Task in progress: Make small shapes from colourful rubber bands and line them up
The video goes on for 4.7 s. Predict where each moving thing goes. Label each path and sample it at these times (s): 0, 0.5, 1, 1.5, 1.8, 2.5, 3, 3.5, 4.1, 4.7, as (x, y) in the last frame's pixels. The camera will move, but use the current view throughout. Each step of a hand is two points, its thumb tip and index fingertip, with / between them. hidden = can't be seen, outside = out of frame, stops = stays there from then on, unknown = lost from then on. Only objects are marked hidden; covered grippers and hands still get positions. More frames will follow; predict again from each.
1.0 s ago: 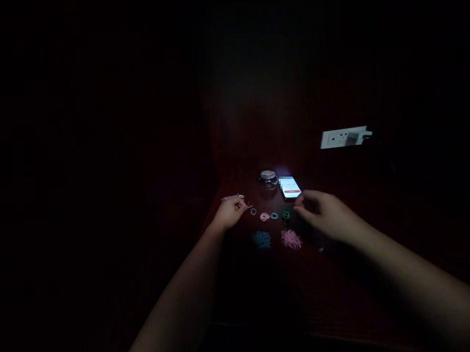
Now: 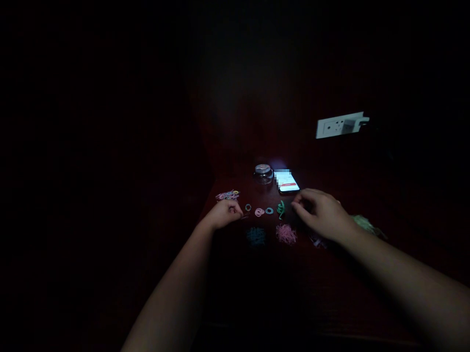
thin pink rubber band: (245, 216) (277, 213) (280, 220) (285, 225) hidden hidden hidden hidden hidden hidden
thin pale rubber band: hidden hidden hidden (245, 217) (243, 217) (276, 214) (280, 215) stops
left hand: (242, 216)/(241, 216) (270, 215)/(270, 216) (274, 223)/(274, 223) (239, 205)/(240, 205) (239, 217)/(240, 215) (271, 215)/(272, 214) (275, 216)/(278, 215) (275, 219)/(276, 217) stops
right hand: (295, 204)/(297, 209) (285, 216)/(278, 209) (287, 219)/(286, 222) (290, 223)/(287, 226) (291, 222)/(285, 222) (285, 221)/(279, 215) (286, 216)/(285, 218) stops

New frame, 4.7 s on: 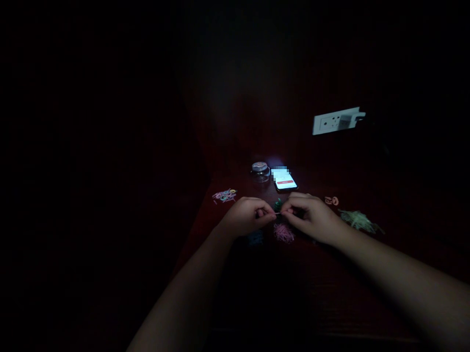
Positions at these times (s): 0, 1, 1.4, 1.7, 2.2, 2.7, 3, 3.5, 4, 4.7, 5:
thin pale rubber band: (278, 213) (278, 213) (276, 212) (289, 202) (283, 222) hidden hidden hidden hidden hidden hidden
thin lilac rubber band: hidden hidden hidden hidden hidden hidden hidden (254, 198) (266, 204) (277, 208) (278, 208)
left hand: (274, 217)/(273, 217) (272, 215)/(269, 217) (265, 213)/(264, 215) (250, 207)/(249, 208) (231, 204)/(234, 201) (228, 207)/(236, 199) (232, 206)/(237, 201) (249, 199)/(251, 198) (261, 204)/(261, 203) (272, 209)/(274, 207) (272, 209)/(275, 208)
right hand: (284, 213)/(283, 218) (289, 214)/(291, 218) (290, 212)/(292, 216) (296, 206)/(299, 209) (288, 221)/(286, 225) (288, 213)/(281, 217) (292, 207)/(283, 211) (280, 238)/(277, 227) (278, 233)/(277, 225) (282, 212)/(280, 213) (282, 211)/(280, 213)

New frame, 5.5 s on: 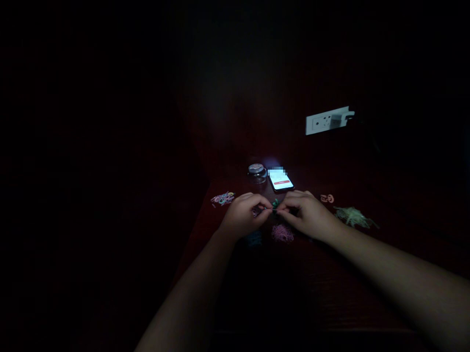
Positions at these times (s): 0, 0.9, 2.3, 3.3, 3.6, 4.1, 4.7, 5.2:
thin lilac rubber band: (275, 209) (274, 210) (273, 209) (279, 212) (281, 211) (308, 219) hidden hidden
left hand: (270, 211)/(271, 210) (267, 209)/(268, 209) (265, 209)/(266, 209) (236, 199)/(242, 199) (223, 205)/(221, 201) (221, 211)/(221, 207) stops
right hand: (279, 213)/(279, 214) (280, 210)/(281, 214) (281, 211)/(280, 213) (286, 211)/(284, 215) (288, 211)/(287, 214) (316, 220)/(311, 221) (311, 187)/(306, 189) (308, 189)/(305, 191)

